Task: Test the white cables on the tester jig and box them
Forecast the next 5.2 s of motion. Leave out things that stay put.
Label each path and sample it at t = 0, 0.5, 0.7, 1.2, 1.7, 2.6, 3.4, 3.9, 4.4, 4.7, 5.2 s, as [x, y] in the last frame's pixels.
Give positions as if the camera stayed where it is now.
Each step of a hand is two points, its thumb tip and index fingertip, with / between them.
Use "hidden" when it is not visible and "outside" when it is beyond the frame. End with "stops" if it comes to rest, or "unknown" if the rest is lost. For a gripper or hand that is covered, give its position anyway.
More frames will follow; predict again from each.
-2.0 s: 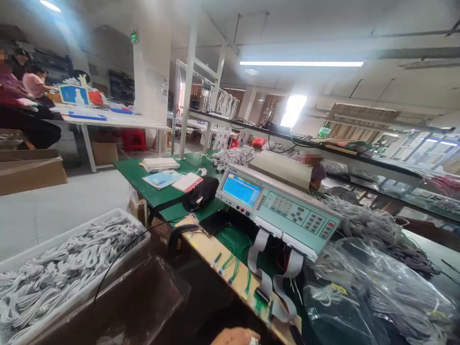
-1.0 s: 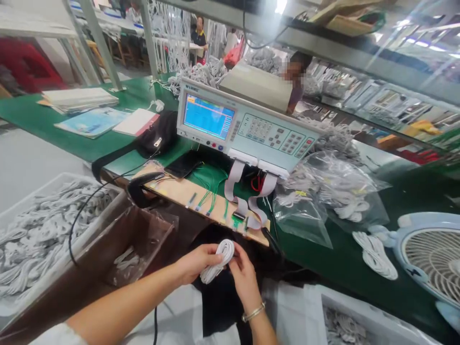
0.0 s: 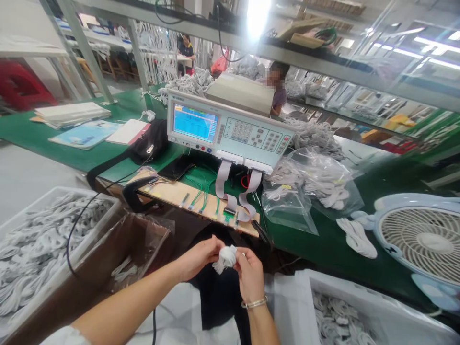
coiled white cable: [226, 258] [226, 258] [232, 259] [233, 253] [228, 251] [226, 246] [225, 243] hidden hidden hidden hidden
coiled white cable: hidden hidden hidden hidden hidden hidden hidden hidden hidden outside [222, 274]
left hand: [221, 242]/[226, 252] [226, 235]/[226, 239] [230, 235]/[226, 241] [228, 235]/[223, 239] [226, 229]/[222, 236] [227, 226]/[226, 229] [227, 219]/[233, 230] unknown
right hand: [236, 250]/[234, 251] [232, 245]/[231, 241] [234, 239]/[232, 237] [233, 234]/[234, 236] [237, 231]/[235, 233] [234, 235]/[234, 234] [233, 226]/[228, 230] [249, 272]/[246, 270] outside outside [257, 270]/[247, 260]

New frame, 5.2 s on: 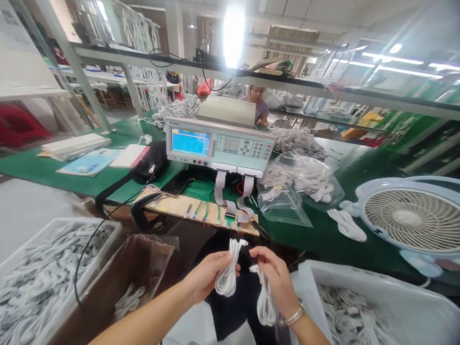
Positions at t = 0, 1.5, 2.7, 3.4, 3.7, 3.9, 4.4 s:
coiled white cable: [229, 269] [235, 257] [235, 256] [240, 256] [233, 256] [232, 255] [232, 247]
coiled white cable: [265, 299] [249, 270] [255, 276] [252, 276] [252, 277] [246, 273] [241, 250]
left hand: [233, 257]/[238, 260] [227, 235]/[226, 230] [229, 229]/[227, 236] [230, 231]/[224, 238] [229, 229]/[227, 237] [229, 229]/[230, 236] [229, 221]/[235, 231]
right hand: [259, 261]/[249, 254] [237, 236]/[234, 233] [238, 242]/[238, 242] [239, 241]/[237, 242] [241, 241]/[238, 241] [243, 235]/[239, 239] [237, 229]/[235, 236]

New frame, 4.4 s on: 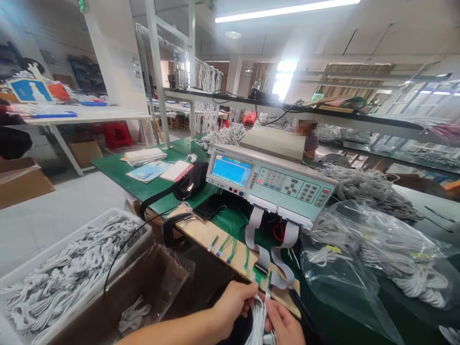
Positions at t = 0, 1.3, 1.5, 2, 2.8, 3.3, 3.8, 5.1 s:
coiled white cable: [270, 336] [238, 340] outside outside outside [260, 339] [257, 324] hidden
left hand: [257, 281]/[264, 298] [245, 306]/[249, 306] [254, 310]/[251, 315] [254, 306]/[248, 306] [251, 298]/[244, 301] [255, 293]/[252, 303] [256, 280]/[263, 297] unknown
right hand: [268, 299]/[262, 305] [253, 332]/[252, 317] [265, 326]/[264, 317] [266, 310]/[263, 309] [267, 306]/[263, 311] [274, 316]/[268, 311] [267, 297]/[263, 307] unknown

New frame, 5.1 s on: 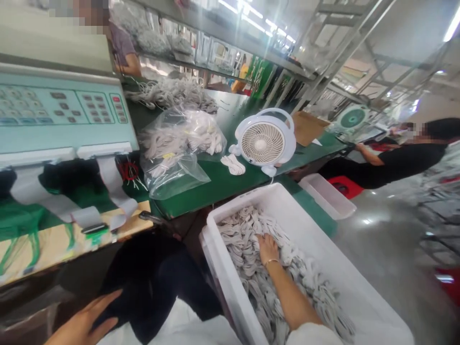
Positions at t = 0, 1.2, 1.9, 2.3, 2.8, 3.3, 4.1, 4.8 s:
coiled white cable: hidden [90, 299] [116, 276] [113, 271] [110, 268] [108, 270] outside hidden
coiled white cable: hidden [155, 268] [134, 283] [143, 272] [135, 282] [130, 262] [108, 312] [100, 279]
right hand: [263, 246]/[257, 236] [105, 275]/[99, 257] [101, 243]/[107, 245] [102, 254]/[112, 242] [108, 246]/[111, 243] [110, 237]/[119, 244] [71, 297]/[82, 291] [108, 265]/[111, 259]

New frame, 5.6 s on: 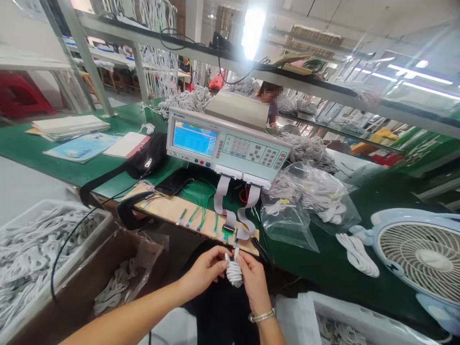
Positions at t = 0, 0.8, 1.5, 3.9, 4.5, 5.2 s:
coiled white cable: hidden hidden hidden outside [204, 278] [225, 290]
coiled white cable: hidden hidden hidden outside [239, 305] hidden
left hand: [228, 264]/[231, 258] [222, 253]/[219, 257] [226, 247]/[220, 255] outside [210, 262]/[211, 271] [226, 276]/[226, 271]
right hand: [237, 256]/[231, 251] [235, 254]/[228, 251] [238, 258]/[233, 255] outside [254, 275]/[241, 268] [234, 270]/[229, 262]

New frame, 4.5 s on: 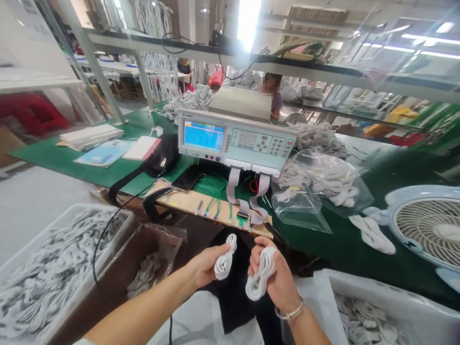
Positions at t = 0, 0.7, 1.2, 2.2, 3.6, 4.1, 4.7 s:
coiled white cable: [226, 259] [246, 268] [251, 259] [244, 251] stops
left hand: [230, 246]/[231, 253] [246, 256]/[245, 253] [247, 246]/[245, 244] [241, 232]/[241, 237] [243, 229]/[245, 237] [241, 230]/[241, 240] [242, 230]/[248, 238]
right hand: [272, 251]/[260, 246] [253, 250]/[247, 244] [251, 237]/[249, 241] [251, 241]/[246, 241] [249, 239]/[249, 243] [254, 239]/[249, 235] [253, 238]/[246, 237]

